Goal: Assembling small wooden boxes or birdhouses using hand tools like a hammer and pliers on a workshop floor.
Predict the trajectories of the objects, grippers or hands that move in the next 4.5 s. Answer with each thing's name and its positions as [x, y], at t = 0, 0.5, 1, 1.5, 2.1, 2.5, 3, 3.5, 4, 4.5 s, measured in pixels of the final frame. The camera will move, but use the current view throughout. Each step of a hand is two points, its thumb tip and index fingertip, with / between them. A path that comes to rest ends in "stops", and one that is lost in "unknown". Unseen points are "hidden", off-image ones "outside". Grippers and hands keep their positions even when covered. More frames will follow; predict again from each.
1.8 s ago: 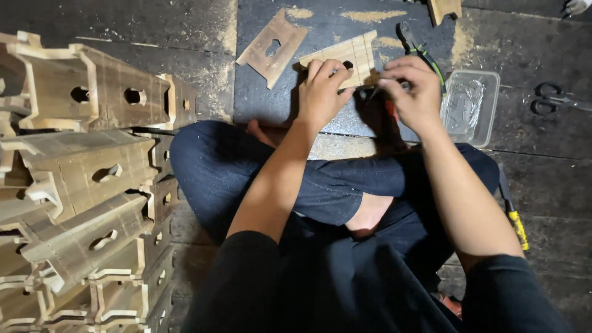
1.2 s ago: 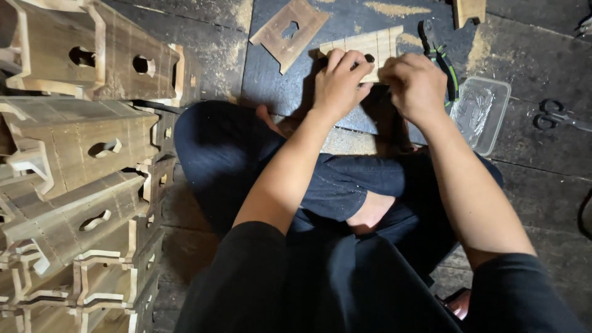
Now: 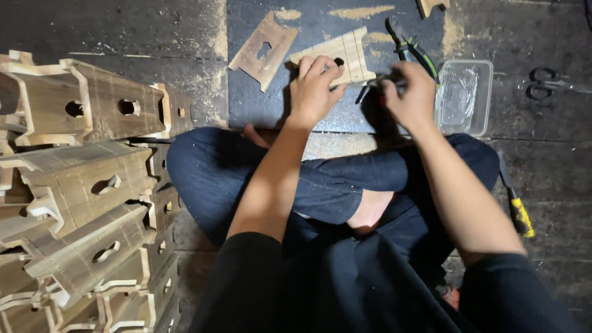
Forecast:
claw hammer with red and black handle: [384, 100] [404, 91] [370, 84] [380, 82] [385, 77] [405, 83] [382, 84] [389, 89] [371, 114] [371, 117]
pale wooden box assembly with keyhole: [337, 61] [333, 56] [333, 54] [332, 55] [335, 56] [336, 59] [341, 51] [341, 55] [335, 49] [340, 52]
left hand: [343, 85]/[340, 75] [341, 84]/[339, 70] [333, 84]/[336, 67] [335, 81]/[333, 70] [341, 81]/[337, 74] [342, 85]/[336, 79] [346, 79]/[345, 66] [349, 83]/[347, 70] [311, 79]/[304, 71] [318, 85]/[311, 80]
right hand: [389, 84]/[392, 68] [408, 116]/[415, 93] [376, 105]/[381, 78] [387, 104]/[388, 77] [388, 99]/[388, 75] [400, 107]/[407, 79] [384, 105]/[386, 83] [388, 110]/[390, 90] [383, 133]/[383, 117] [440, 88]/[443, 84]

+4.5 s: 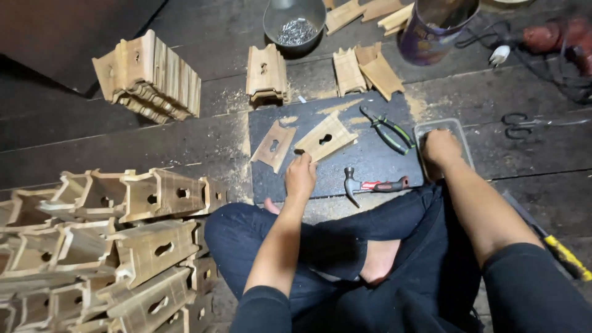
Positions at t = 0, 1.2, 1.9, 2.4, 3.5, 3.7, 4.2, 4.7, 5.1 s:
claw hammer with red and black handle: [372, 186] [372, 186] [372, 186] [372, 186] [361, 180] [362, 166] [331, 149] [325, 152] [325, 151]
right hand: [428, 146]/[431, 143] [368, 132]/[367, 130] [324, 147]/[312, 139] [320, 149]/[318, 147] [372, 187]/[370, 175] [367, 173]/[365, 166] [338, 156]/[331, 149] [327, 160]/[324, 157] [330, 161]/[324, 155]

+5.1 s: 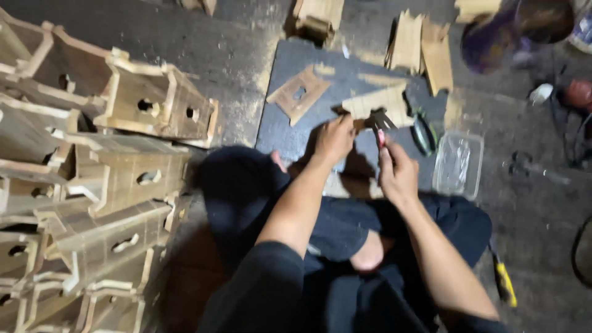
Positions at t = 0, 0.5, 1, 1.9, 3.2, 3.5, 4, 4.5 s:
claw hammer with red and black handle: [381, 138] [383, 139] [389, 140] [370, 183] stops
pale wooden box assembly with keyhole: [377, 109] [379, 107] [376, 107] [377, 125] stops
left hand: [350, 133]/[348, 129] [352, 133]/[350, 129] [350, 133]/[348, 129] [357, 153]/[353, 113] stops
right hand: [384, 151]/[379, 142] [387, 150]/[380, 147] [395, 152]/[381, 160] [378, 201]/[376, 189] [481, 152]/[481, 150] [464, 147]/[463, 140] [387, 141]/[384, 130] [389, 139]/[384, 134]

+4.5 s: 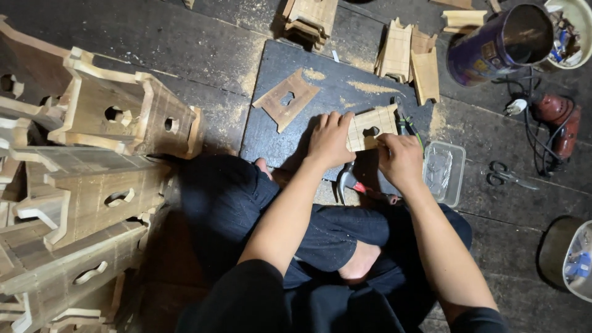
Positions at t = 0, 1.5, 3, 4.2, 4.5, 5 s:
claw hammer with red and black handle: [362, 188] [412, 180] [434, 172] [392, 149] [389, 149] [406, 161]
left hand: [349, 155]/[349, 114] [355, 151]/[373, 144] [351, 150]/[363, 129] [355, 148]/[365, 125] stops
right hand: [381, 146]/[377, 140] [415, 194]/[409, 182] [421, 188]/[438, 177] [396, 168]/[399, 156] [391, 170]/[394, 160] [401, 181]/[410, 171]

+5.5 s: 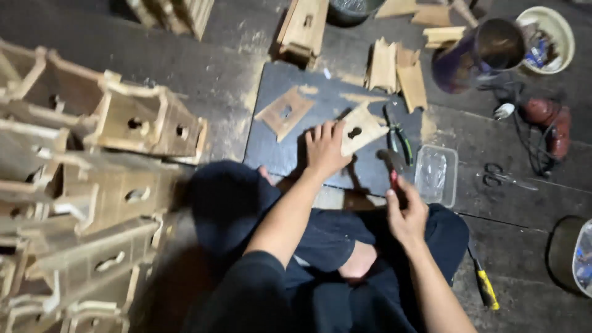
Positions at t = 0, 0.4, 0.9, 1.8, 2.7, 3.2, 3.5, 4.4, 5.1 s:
claw hammer with red and black handle: [393, 176] [366, 197] [360, 190] stops
pale wooden box assembly with keyhole: [356, 130] [357, 132] [386, 129] [344, 152] [348, 152] [350, 154] [350, 155] [343, 155] [344, 160]
brown wooden panel with keyhole: [285, 112] [285, 112] [285, 112] [313, 106] [365, 141] [364, 144] [363, 144] [358, 143] [354, 146]
left hand: [347, 155]/[343, 124] [353, 160]/[336, 125] [377, 162]/[365, 138] [317, 126]/[310, 87] [348, 162]/[368, 129] [351, 164]/[367, 130] [352, 165]/[368, 133] [352, 164]/[363, 137] [350, 167]/[360, 139]
right hand: [390, 193]/[396, 179] [374, 213]/[374, 203] [375, 161]/[393, 145] [375, 205]/[378, 169] [419, 174]/[418, 172] [425, 168]/[426, 165] [431, 163]/[430, 162] [371, 158]/[371, 159] [365, 161]/[367, 159]

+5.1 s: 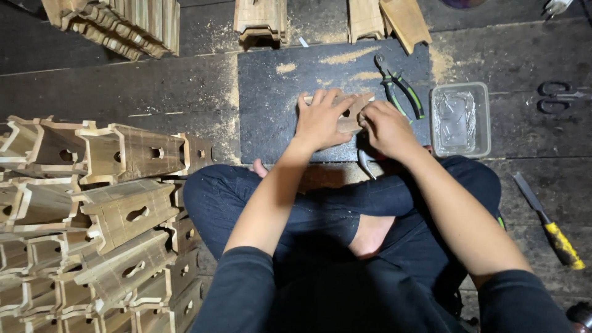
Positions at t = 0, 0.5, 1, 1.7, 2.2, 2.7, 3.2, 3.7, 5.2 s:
claw hammer with red and black handle: [372, 157] [381, 153] [388, 149] [384, 132] [401, 139] [395, 138] [394, 135] [386, 140] [396, 149]
left hand: [349, 136]/[352, 102] [351, 132]/[354, 96] [350, 130]/[355, 94] [353, 131]/[358, 96] [353, 131]/[358, 97] [354, 133]/[358, 99] [356, 138]/[359, 103] [355, 140]/[360, 105] [329, 116]/[293, 98]
right hand: [363, 123]/[365, 121] [397, 153]/[399, 126] [408, 166]/[407, 148] [386, 152]/[387, 133] [397, 150]/[399, 142] [393, 152]/[399, 134] [395, 150]/[396, 135] [390, 158]/[389, 143] [459, 131]/[464, 123]

